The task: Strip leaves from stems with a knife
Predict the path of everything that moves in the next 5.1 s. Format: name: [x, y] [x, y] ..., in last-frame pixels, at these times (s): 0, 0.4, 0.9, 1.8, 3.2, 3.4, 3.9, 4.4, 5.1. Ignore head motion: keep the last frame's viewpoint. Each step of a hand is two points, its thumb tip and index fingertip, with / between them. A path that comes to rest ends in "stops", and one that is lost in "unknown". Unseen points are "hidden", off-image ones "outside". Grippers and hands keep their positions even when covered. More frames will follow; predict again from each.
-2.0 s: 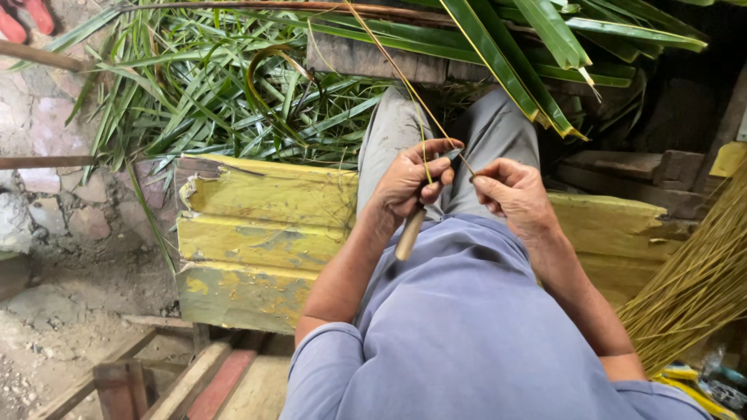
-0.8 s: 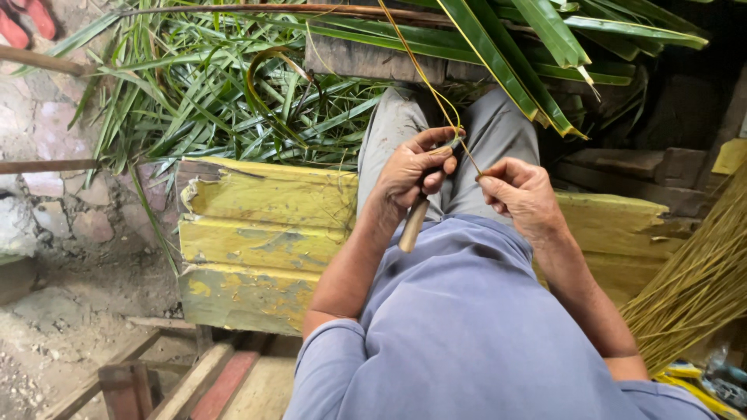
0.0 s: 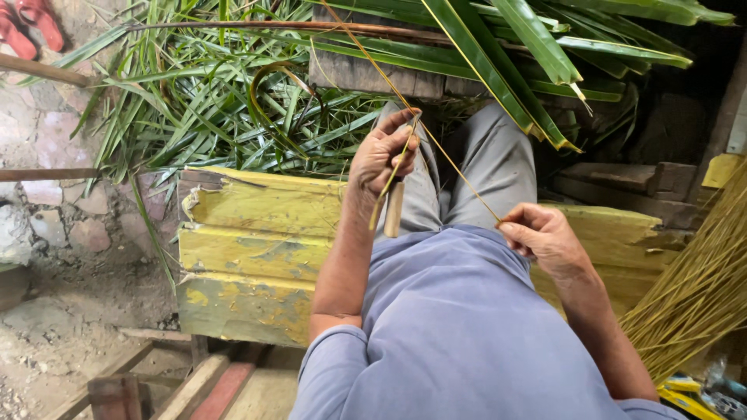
wooden-handled knife: [398, 180] [364, 159] [419, 228] [361, 179] [406, 212] [403, 203] [380, 182] [360, 167] [391, 211]
thin palm leaf midrib: [409, 107] [398, 131] [379, 91] [383, 128] [385, 105] [386, 102] [398, 129] [397, 133] [390, 124]
left hand: [410, 127]/[413, 108] [351, 104]/[349, 90] [445, 179]/[448, 159] [362, 123]/[363, 108] [426, 161]/[430, 145] [419, 151]/[422, 136] [385, 129]/[386, 114] [359, 114]/[359, 99] [408, 162]/[403, 144]
right hand: [502, 228]/[502, 225] [524, 250]/[518, 240] [465, 190]/[464, 187] [518, 236]/[515, 232] [475, 202]/[475, 195] [484, 209]/[482, 202] [512, 237]/[511, 230] [548, 259]/[544, 259] [471, 168]/[467, 160]

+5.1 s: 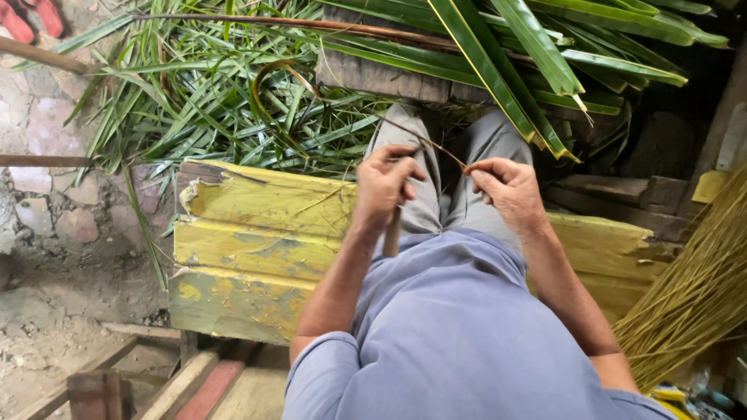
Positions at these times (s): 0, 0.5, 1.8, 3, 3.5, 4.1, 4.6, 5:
wooden-handled knife: [394, 212] hidden [409, 208] [389, 189] [277, 152] [422, 224] stops
thin palm leaf midrib: [397, 126] [403, 127] [367, 100] [388, 113] [447, 159] [427, 132] [437, 145] [431, 134]
left hand: [414, 164]/[410, 147] [432, 175]/[435, 164] [441, 164]/[447, 150] [402, 137]/[402, 124] [251, 108]/[245, 109] [449, 177]/[452, 154] stops
right hand: [474, 173]/[471, 166] [476, 178]/[472, 173] [445, 180]/[444, 165] [470, 197]/[465, 193] [502, 202]/[498, 199] [480, 190]/[475, 183] [479, 197]/[472, 194] [481, 197]/[476, 194]

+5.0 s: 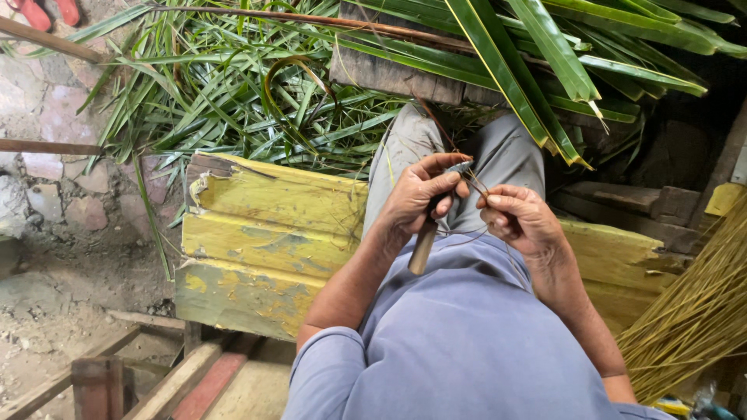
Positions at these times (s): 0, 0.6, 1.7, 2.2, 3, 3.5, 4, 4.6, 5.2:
wooden-handled knife: [432, 219] [428, 210] [349, 187] [366, 213] [351, 170] [417, 221] [411, 207] [426, 225] [395, 186]
thin palm leaf midrib: [444, 134] [443, 133] [476, 132] [492, 114] [434, 165] [403, 107] [387, 116] [412, 106] [446, 155]
left hand: [458, 175]/[464, 158] [449, 157]/[451, 142] [358, 129]/[368, 109] [415, 187]/[424, 163] [358, 118]/[351, 106] [448, 179]/[449, 157] [430, 159]/[430, 145] [458, 178]/[458, 156] [394, 136]/[392, 123]
right hand: [491, 200]/[486, 197] [490, 200]/[488, 194] [511, 188]/[507, 184] [504, 161]/[498, 154] [475, 192]/[476, 188] [477, 189]/[476, 186] [491, 202]/[490, 194] [493, 197]/[497, 187] [522, 206]/[524, 199]

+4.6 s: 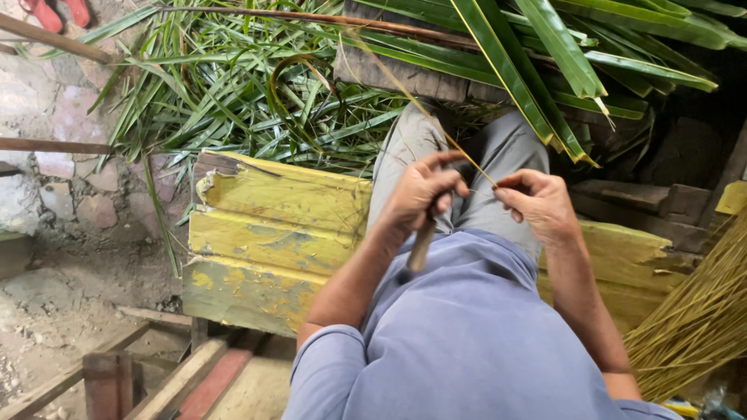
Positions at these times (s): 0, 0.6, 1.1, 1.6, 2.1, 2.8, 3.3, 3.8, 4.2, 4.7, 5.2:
wooden-handled knife: [428, 222] [398, 184] [318, 154] [393, 205] [425, 190] [436, 223] [403, 191] [428, 223] [429, 218] [403, 180] [434, 218]
thin palm leaf midrib: [414, 103] [449, 152] [540, 160] [666, 172] [503, 171] [480, 175] [479, 193] [484, 173] [483, 181] [481, 194] [488, 175]
left hand: [460, 175]/[460, 153] [397, 133]/[394, 120] [286, 114]/[282, 105] [427, 163]/[432, 148] [441, 144]/[446, 138] [463, 182]/[470, 164] [410, 142]/[408, 125] [456, 167]/[461, 145] [460, 171]/[468, 153] [413, 130]/[405, 109] [464, 176]/[464, 145]
right hand: [496, 195]/[500, 184] [526, 203]/[527, 196] unknown

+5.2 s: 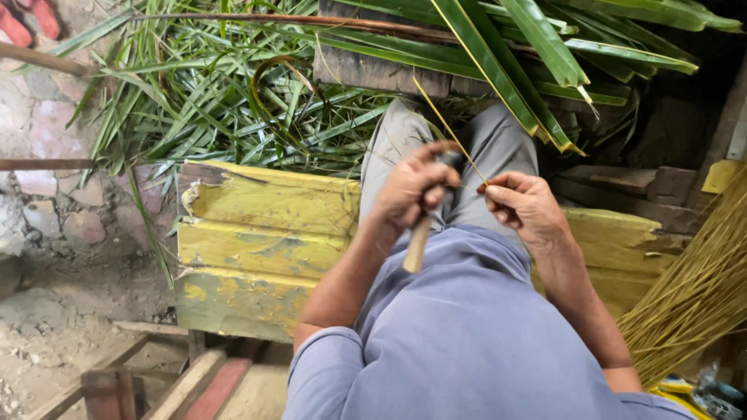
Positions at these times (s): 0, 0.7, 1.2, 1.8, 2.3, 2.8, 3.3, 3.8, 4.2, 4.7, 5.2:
wooden-handled knife: [425, 217] [394, 176] [423, 213] [406, 187] [328, 176] [305, 186] [293, 167] [367, 174] [354, 179] [309, 190] [300, 189]
thin palm leaf midrib: [476, 170] [474, 185] [480, 171] [482, 188] [638, 203] [680, 223] [635, 225] hidden hidden hidden hidden
left hand: [451, 173]/[450, 141] [399, 125]/[396, 108] [449, 167]/[444, 139] [419, 137]/[415, 122] [320, 130]/[316, 113] [297, 138]/[291, 126] [283, 115]/[275, 103] [378, 124]/[375, 109] [353, 135]/[357, 123] [296, 148]/[300, 133] [277, 149]/[278, 134]
right hand: [488, 189]/[486, 186] [487, 204]/[485, 197] [491, 191]/[491, 185] [498, 207]/[495, 200] [691, 229]/[692, 224] [705, 212]/[701, 204] [659, 205]/[666, 204] [686, 276]/[673, 263] [486, 192]/[484, 181] [368, 193]/[364, 163] [384, 154]/[394, 115]

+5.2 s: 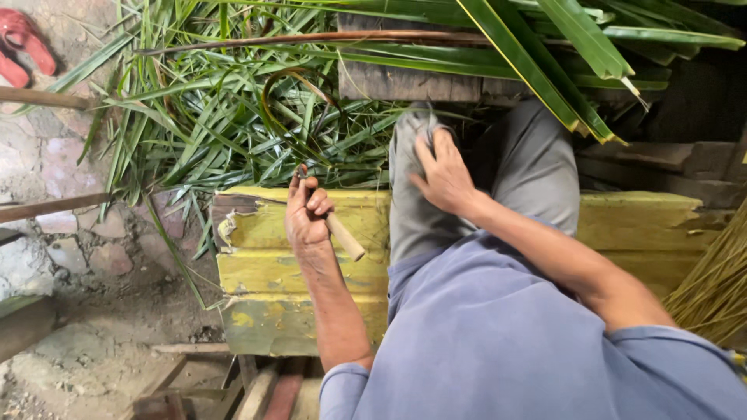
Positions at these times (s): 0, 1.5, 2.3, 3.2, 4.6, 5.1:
wooden-handled knife: [329, 218] [373, 221] [411, 205] [453, 206] [497, 217] [498, 206]
long green palm leaf: [514, 58] [514, 58] [493, 4] [467, 80] [456, 87] [447, 86]
left hand: [302, 182]/[301, 166] [373, 179]/[372, 167] [398, 162]/[401, 160] [441, 165]/[434, 160] [508, 169]/[505, 156] [519, 162]/[509, 154]
right hand: [410, 175]/[418, 136] [465, 217]/[458, 211] [535, 71]/[535, 58] [574, 167]/[563, 169] [534, 158]/[525, 169] [533, 159]/[524, 169]

